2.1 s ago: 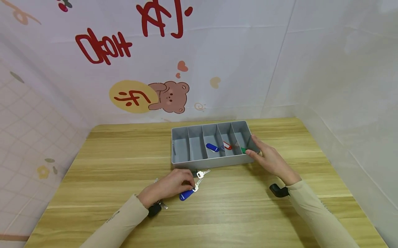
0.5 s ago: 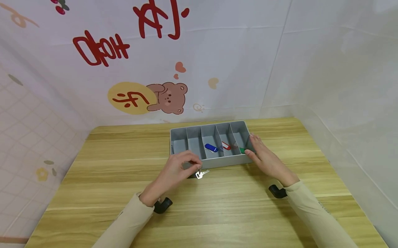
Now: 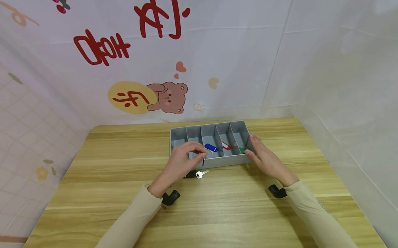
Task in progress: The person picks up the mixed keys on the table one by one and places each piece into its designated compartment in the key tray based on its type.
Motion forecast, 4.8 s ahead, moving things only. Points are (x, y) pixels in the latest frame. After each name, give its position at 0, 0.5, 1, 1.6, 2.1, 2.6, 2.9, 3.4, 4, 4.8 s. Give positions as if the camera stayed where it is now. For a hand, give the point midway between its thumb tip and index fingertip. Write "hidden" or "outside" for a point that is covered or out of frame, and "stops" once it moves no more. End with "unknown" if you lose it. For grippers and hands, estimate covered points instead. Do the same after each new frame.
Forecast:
key with blue tag: (203, 161) (208, 152) (211, 149) (210, 150) (212, 154) stops
left hand: (207, 155) (212, 145) (214, 141) (213, 143) (213, 139) (206, 134) (197, 138) (183, 150) (165, 164) (155, 186)

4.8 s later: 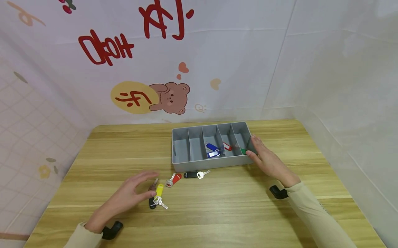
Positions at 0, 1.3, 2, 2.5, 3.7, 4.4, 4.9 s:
key with black tag: (152, 200) (153, 199) (152, 197) (151, 191) (180, 170) (194, 154) (198, 149)
left hand: (157, 185) (152, 195) (150, 192) (150, 185) (178, 165) (193, 149) (199, 142)

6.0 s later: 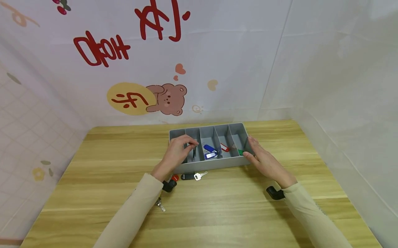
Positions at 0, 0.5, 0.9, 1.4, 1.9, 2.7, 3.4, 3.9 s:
left hand: (197, 146) (195, 141) (196, 140) (195, 149) (181, 154) (175, 147) stops

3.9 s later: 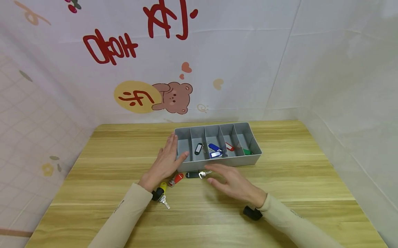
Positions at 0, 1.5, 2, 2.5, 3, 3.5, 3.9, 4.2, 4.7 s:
key with black tag: (195, 175) (203, 177) (203, 177) (202, 179) (205, 179) (212, 181) (212, 175) (211, 168) (206, 160)
right hand: (207, 174) (206, 181) (207, 179) (207, 183) (208, 180) (210, 176) (210, 172) (209, 165) (205, 156)

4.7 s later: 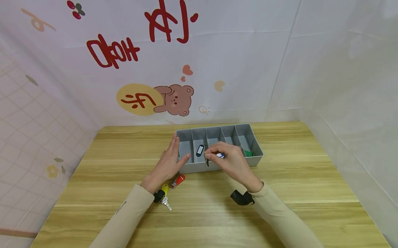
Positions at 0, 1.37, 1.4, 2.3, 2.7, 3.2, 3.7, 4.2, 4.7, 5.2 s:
right hand: (206, 157) (198, 151) (198, 151) (202, 145) (212, 145) (234, 145) (250, 145) (253, 147) stops

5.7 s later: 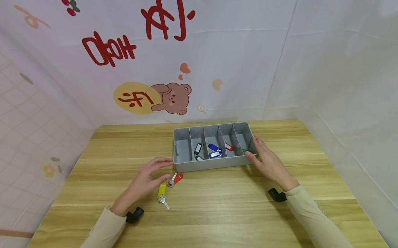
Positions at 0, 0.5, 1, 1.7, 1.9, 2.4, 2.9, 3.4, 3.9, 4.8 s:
key with red tag: (176, 179) (176, 179) (176, 179) (176, 180) (176, 180) (176, 181) (173, 188) (173, 181) (185, 177) (207, 158)
left hand: (172, 172) (171, 177) (171, 180) (171, 184) (171, 185) (170, 186) (171, 182) (176, 178) (185, 174) (211, 153)

